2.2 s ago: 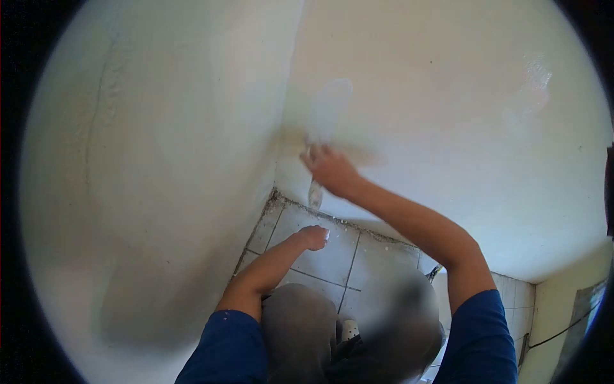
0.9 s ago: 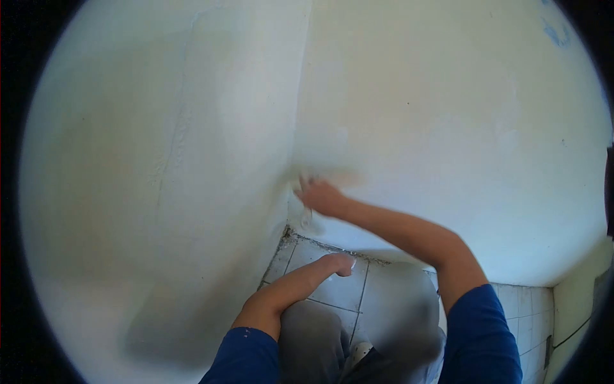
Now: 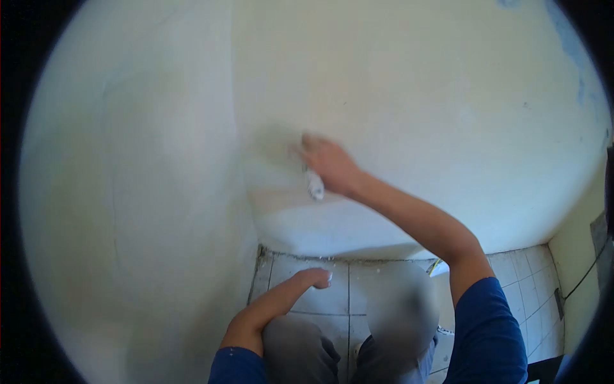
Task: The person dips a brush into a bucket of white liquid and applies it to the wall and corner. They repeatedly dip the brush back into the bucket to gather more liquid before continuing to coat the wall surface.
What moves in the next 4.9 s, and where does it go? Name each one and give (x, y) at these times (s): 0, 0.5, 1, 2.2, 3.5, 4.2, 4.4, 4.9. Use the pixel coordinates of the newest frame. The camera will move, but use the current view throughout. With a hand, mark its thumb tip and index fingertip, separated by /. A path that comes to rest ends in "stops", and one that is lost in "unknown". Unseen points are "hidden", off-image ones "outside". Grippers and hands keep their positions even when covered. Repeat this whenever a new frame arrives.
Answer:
paint-covered brush: (308, 170) (328, 242) (355, 198) (464, 180) (326, 268) (311, 241) (318, 222) (283, 227)
left hand: (329, 286)/(325, 281) (328, 288)/(325, 282) (332, 289)/(329, 284) (325, 292)/(322, 286) (322, 295)/(317, 290) (315, 300)/(311, 296) (311, 299)/(308, 294) (314, 305)/(311, 301)
right hand: (312, 164)/(295, 149) (330, 242)/(321, 239) (356, 199)/(348, 187) (454, 177)/(453, 163) (327, 269)/(319, 262) (313, 239)/(302, 230) (315, 221)/(304, 206) (285, 227)/(272, 216)

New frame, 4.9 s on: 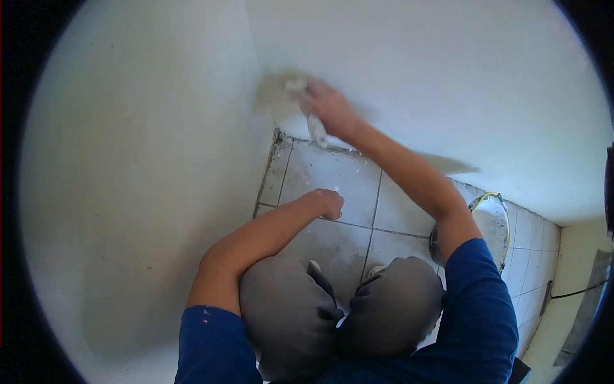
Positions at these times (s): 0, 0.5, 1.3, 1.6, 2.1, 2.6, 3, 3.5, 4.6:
paint-covered brush: (308, 110) (287, 138) (378, 165) (531, 115) (476, 147) (493, 216) (517, 266) (512, 276) (504, 277)
left hand: (336, 216)/(333, 209) (344, 222)/(340, 214) (342, 218)/(337, 209) (345, 213)/(341, 205) (370, 191)/(366, 181) (442, 223)/(433, 221) (474, 206)/(468, 213) (479, 206)/(477, 214) (480, 208)/(479, 218)
right hand: (310, 110)/(293, 94) (290, 142)/(278, 130) (381, 169)/(370, 155) (523, 79)/(533, 71) (473, 144)/(475, 124) (487, 215)/(495, 201) (513, 265)/(515, 257) (517, 272)/(518, 266) (515, 276)/(508, 266)

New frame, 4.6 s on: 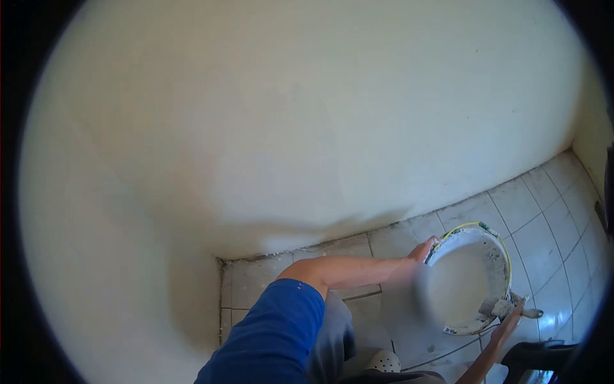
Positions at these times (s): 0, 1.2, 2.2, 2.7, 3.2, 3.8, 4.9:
paint-covered brush: (509, 309) (467, 266) (468, 270) (480, 276) (447, 190) (391, 188) (374, 159)
left hand: (439, 240)/(447, 252) (404, 285)/(405, 278) (365, 277)/(363, 273) (378, 276)/(380, 270) (379, 269)/(383, 262) (345, 270)/(347, 261) (350, 272)/(350, 263)
right hand: (524, 301)/(514, 294) (464, 254)/(462, 263) (467, 269)/(465, 269) (483, 274)/(480, 272) (430, 199)/(442, 186) (384, 179)/(391, 179) (372, 162)/(380, 155)

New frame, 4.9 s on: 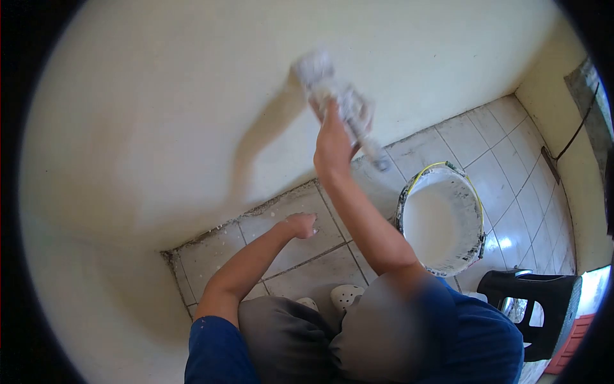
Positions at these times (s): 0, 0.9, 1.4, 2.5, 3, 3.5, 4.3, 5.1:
paint-covered brush: (339, 106) (323, 188) (403, 70) (367, 137) (350, 180) (313, 131) (462, 220) (445, 211)
left hand: (316, 232)/(312, 220) (306, 235)/(304, 223) (312, 234)/(309, 222) (314, 231)/(311, 220) (299, 231)/(293, 221) (293, 235)/(289, 226) (378, 235)/(383, 209) (366, 245)/(376, 223)
right hand: (337, 109)/(344, 99) (310, 178)/(324, 173) (389, 69)/(400, 61) (357, 126)/(363, 123) (340, 167)/(349, 163) (298, 132)/(309, 120) (451, 224)/(451, 211) (446, 211)/(444, 202)

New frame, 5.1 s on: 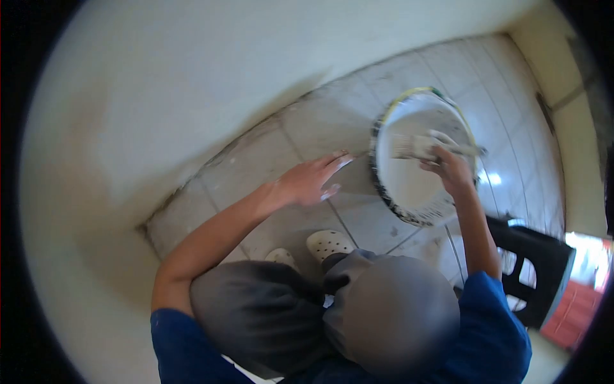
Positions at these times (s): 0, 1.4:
paint-covered brush: (432, 148) (252, 133)
left hand: (334, 190)/(344, 161) (239, 189)/(233, 175)
right hand: (433, 148)/(430, 136) (239, 139)/(245, 129)

